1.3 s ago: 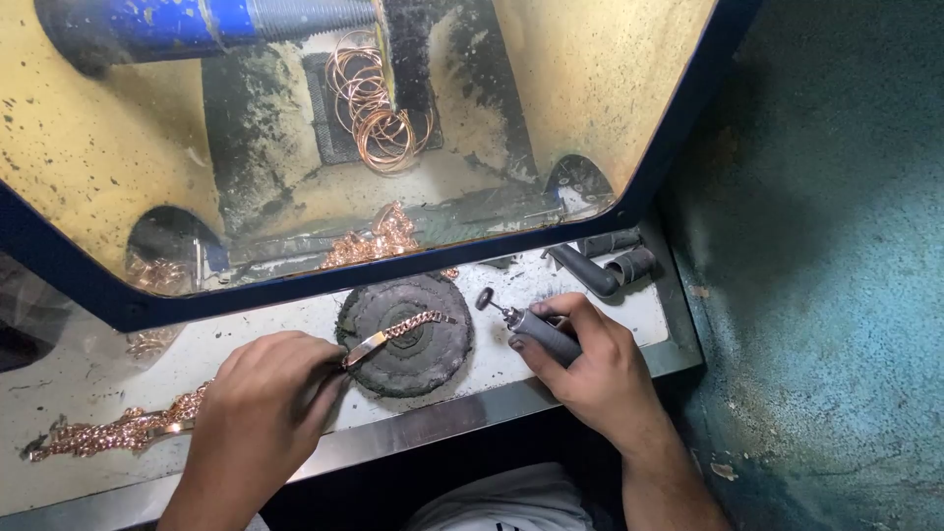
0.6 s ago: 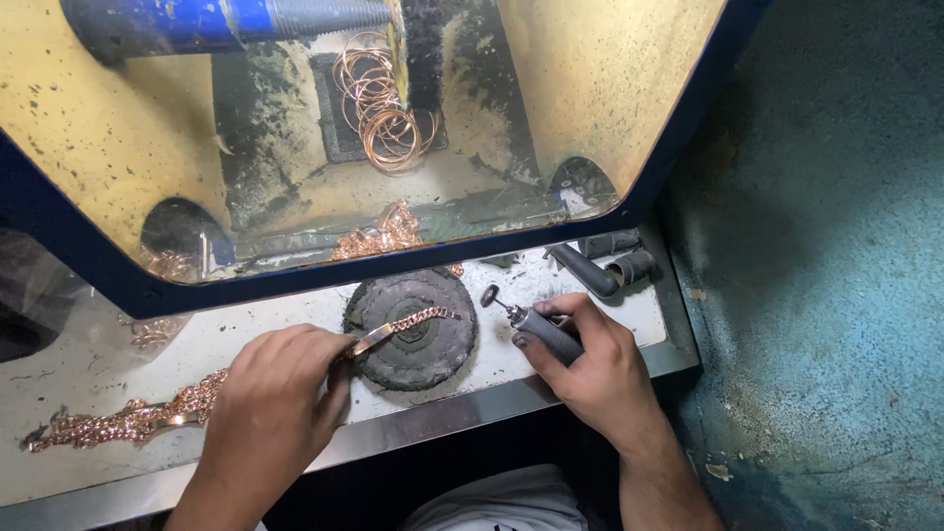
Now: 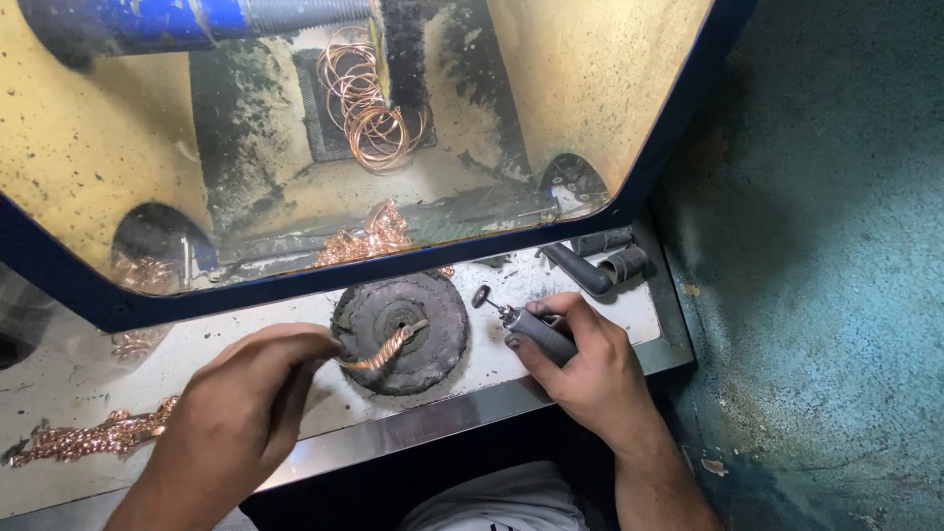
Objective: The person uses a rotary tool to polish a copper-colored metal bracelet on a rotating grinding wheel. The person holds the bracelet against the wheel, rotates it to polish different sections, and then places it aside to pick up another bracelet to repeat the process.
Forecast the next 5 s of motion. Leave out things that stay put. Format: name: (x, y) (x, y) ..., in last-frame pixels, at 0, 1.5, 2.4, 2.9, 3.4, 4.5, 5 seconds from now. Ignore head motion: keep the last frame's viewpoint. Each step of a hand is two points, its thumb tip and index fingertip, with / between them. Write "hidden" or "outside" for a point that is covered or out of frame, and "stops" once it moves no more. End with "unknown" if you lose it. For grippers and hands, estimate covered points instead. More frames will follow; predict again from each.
gray handheld rotary tool: (535, 330) (522, 273) (494, 332) (488, 322) (488, 338) (498, 325) (507, 318)
copper chain bracelet with plate: (372, 358) (421, 341) (428, 331) stops
left hand: (318, 368)/(334, 345) (421, 362)/(427, 325) (436, 369)/(427, 297) stops
right hand: (516, 346)/(538, 316) (508, 284)/(535, 278) (475, 358)/(494, 313) (475, 345)/(487, 308) (472, 363)/(488, 322) (485, 344)/(494, 314) (480, 341)/(505, 310)

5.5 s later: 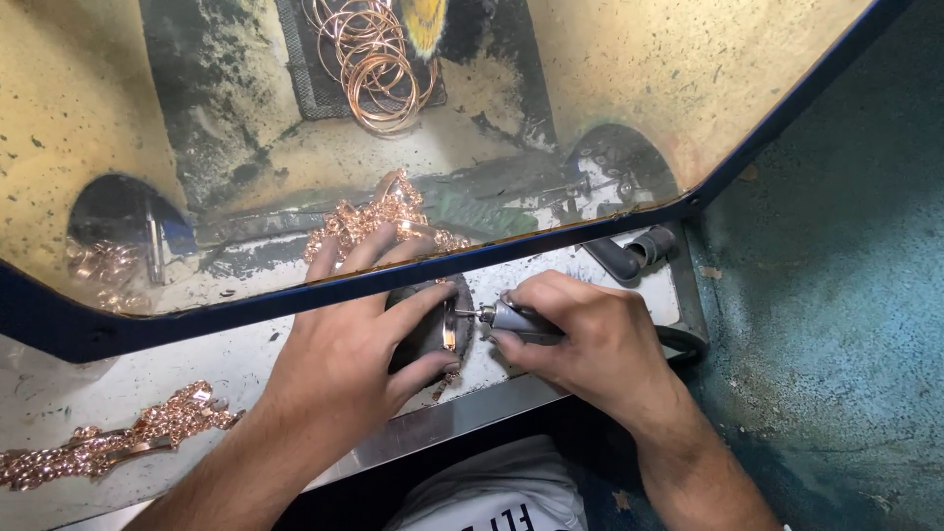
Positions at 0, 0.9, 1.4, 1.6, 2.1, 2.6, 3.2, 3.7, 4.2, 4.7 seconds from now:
gray handheld rotary tool: (518, 319) (520, 337) (518, 329) (520, 341) (515, 336) (514, 329) (519, 324) (576, 271) (576, 270) (580, 322)
copper chain bracelet with plate: (448, 327) (450, 330) (451, 329) (453, 329) (452, 333) (449, 333) (449, 332) (453, 336) (469, 352) (459, 361)
left hand: (453, 366)/(448, 288) (452, 367)/(451, 289) (453, 368)/(453, 287) (451, 371)/(453, 289) (450, 367)/(452, 288) (447, 371)/(451, 291) (448, 375)/(449, 287) (466, 373)/(429, 350) (465, 386)/(444, 374) (434, 336)/(439, 320)
right hand: (504, 339)/(511, 306) (503, 363)/(516, 325) (501, 354)/(520, 312) (501, 366)/(514, 322) (499, 363)/(516, 316) (497, 361)/(510, 311) (504, 347)/(512, 304) (553, 277)/(578, 247) (549, 277)/(574, 252) (546, 336)/(569, 306)

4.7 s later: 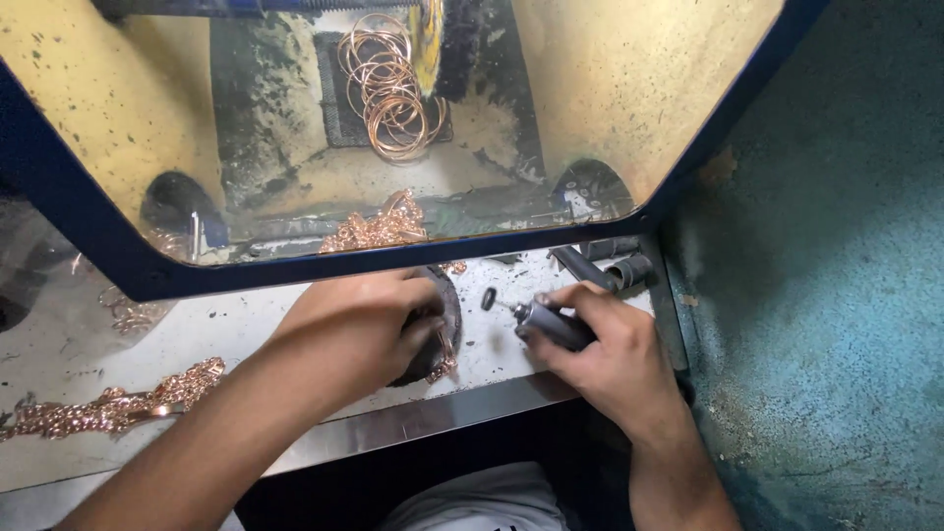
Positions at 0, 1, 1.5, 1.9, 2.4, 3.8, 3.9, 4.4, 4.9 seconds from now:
gray handheld rotary tool: (555, 326) (500, 333) (500, 326) (500, 336) (502, 346) (507, 350) (504, 346) stops
copper chain bracelet with plate: (444, 354) (439, 333) stops
left hand: (423, 330)/(429, 317) (455, 367)/(437, 298) (456, 364)/(439, 298) (457, 361)/(441, 292) (457, 365)/(441, 294) stops
right hand: (523, 337)/(545, 311) (477, 352)/(497, 316) (482, 347)/(505, 310) (481, 355)/(510, 314) (486, 367)/(505, 327) (486, 369)/(514, 345) (485, 364)/(507, 335) (483, 366)/(501, 327) (480, 360)/(498, 328)

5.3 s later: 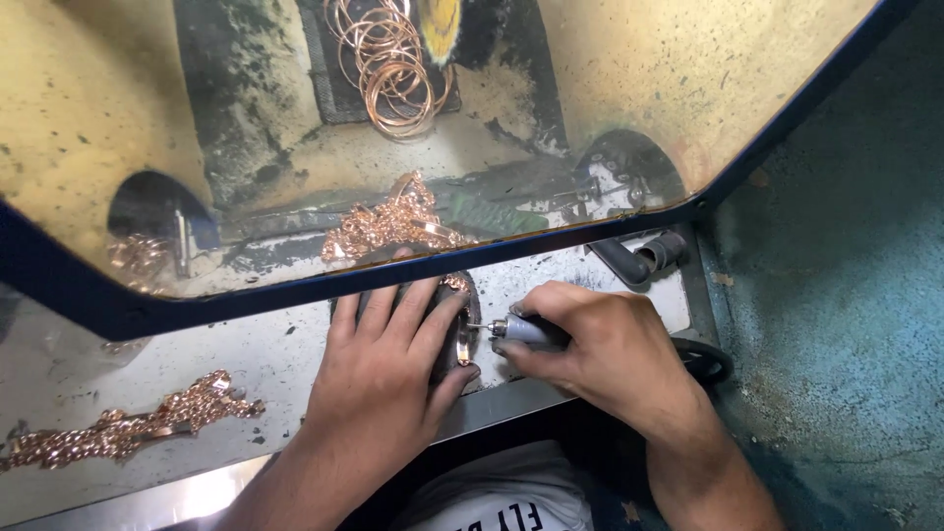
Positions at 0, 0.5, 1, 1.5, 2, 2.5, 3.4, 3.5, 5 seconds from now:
gray handheld rotary tool: (528, 330) (596, 321) (596, 329) (594, 328) (590, 329) (590, 329) (593, 324) (571, 328) (572, 346)
copper chain bracelet with plate: (463, 339) (465, 345) (472, 345) (402, 365) (375, 363) (337, 377) (72, 456) (126, 451) hidden
left hand: (475, 375)/(460, 295) (487, 380)/(448, 359) (483, 372)/(454, 361) (384, 401)/(378, 372) (367, 406)/(329, 360) (295, 410)/(294, 399) outside (97, 529)/(153, 461) (470, 359)/(466, 336)
right hand: (506, 352)/(525, 319) (575, 329)/(588, 301) (567, 337)/(589, 314) (569, 336)/(590, 310) (566, 334)/(590, 306) (565, 336)/(588, 306) (568, 334)/(585, 304) (552, 335)/(566, 306) (530, 362)/(517, 343)

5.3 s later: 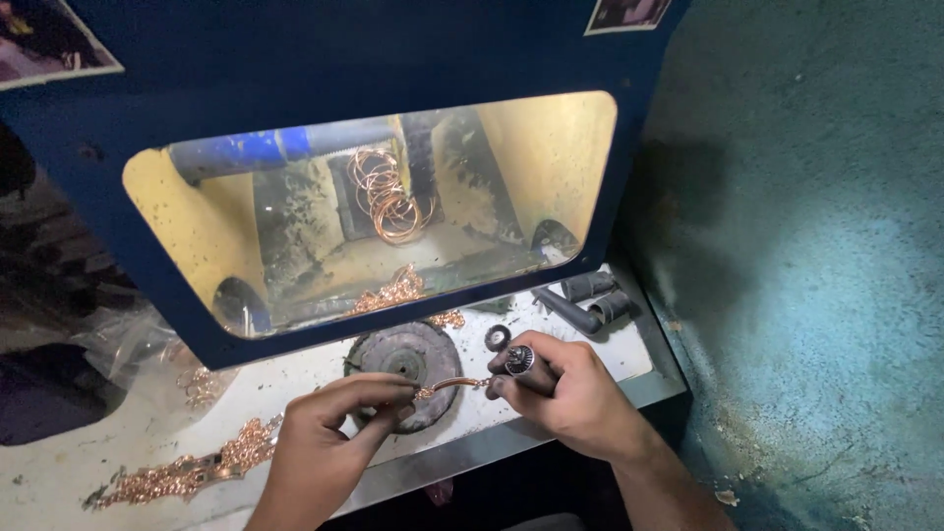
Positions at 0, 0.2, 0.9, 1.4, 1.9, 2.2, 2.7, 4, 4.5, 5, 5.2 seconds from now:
gray handheld rotary tool: (531, 370) (539, 373) (569, 367) (537, 397) (464, 378) (461, 380) (521, 361) (513, 327) (504, 371) stops
copper chain bracelet with plate: (454, 382) (459, 385) (444, 390) (450, 396) (423, 378) (413, 388) (434, 382) hidden (434, 376) (389, 396) (389, 384)
left hand: (404, 411)/(413, 397) (392, 413)/(394, 420) (366, 422)/(365, 414) (458, 418)/(447, 355) (412, 402)/(408, 377) (396, 409)/(401, 391) (424, 393)/(419, 387) (443, 346)/(436, 315) (421, 387)/(424, 368) (387, 419)/(380, 390) (376, 395)/(371, 376)
right hand: (499, 381)/(495, 377) (503, 385)/(504, 384) (522, 379)/(527, 361) (494, 405)/(486, 402) (450, 392)/(456, 369) (449, 387)/(465, 392) (503, 372)/(522, 339) (502, 335)/(507, 309) (490, 386)/(501, 354) stops

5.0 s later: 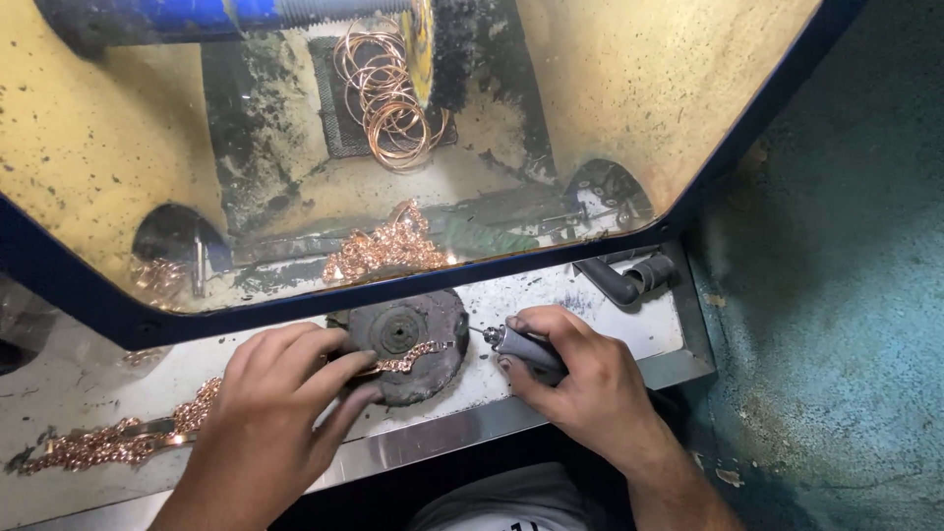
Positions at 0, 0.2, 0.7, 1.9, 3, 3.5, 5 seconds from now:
gray handheld rotary tool: (525, 348) (525, 347) (525, 348) (504, 351) (504, 351) (502, 348) (511, 355)
copper chain bracelet with plate: (379, 367) (381, 356) (419, 347) hidden hidden hidden hidden
left hand: (377, 395)/(368, 359) (364, 368)/(358, 345) (414, 362)/(413, 336) (407, 315)/(402, 338) (418, 322)/(413, 331) (411, 320)/(409, 333) (416, 323)/(407, 336)
right hand: (506, 364)/(521, 324) (509, 365)/(521, 323) (508, 363)/(516, 320) (489, 368)/(501, 335) (490, 367)/(502, 333) (490, 369)/(500, 333) (499, 372)/(512, 336)

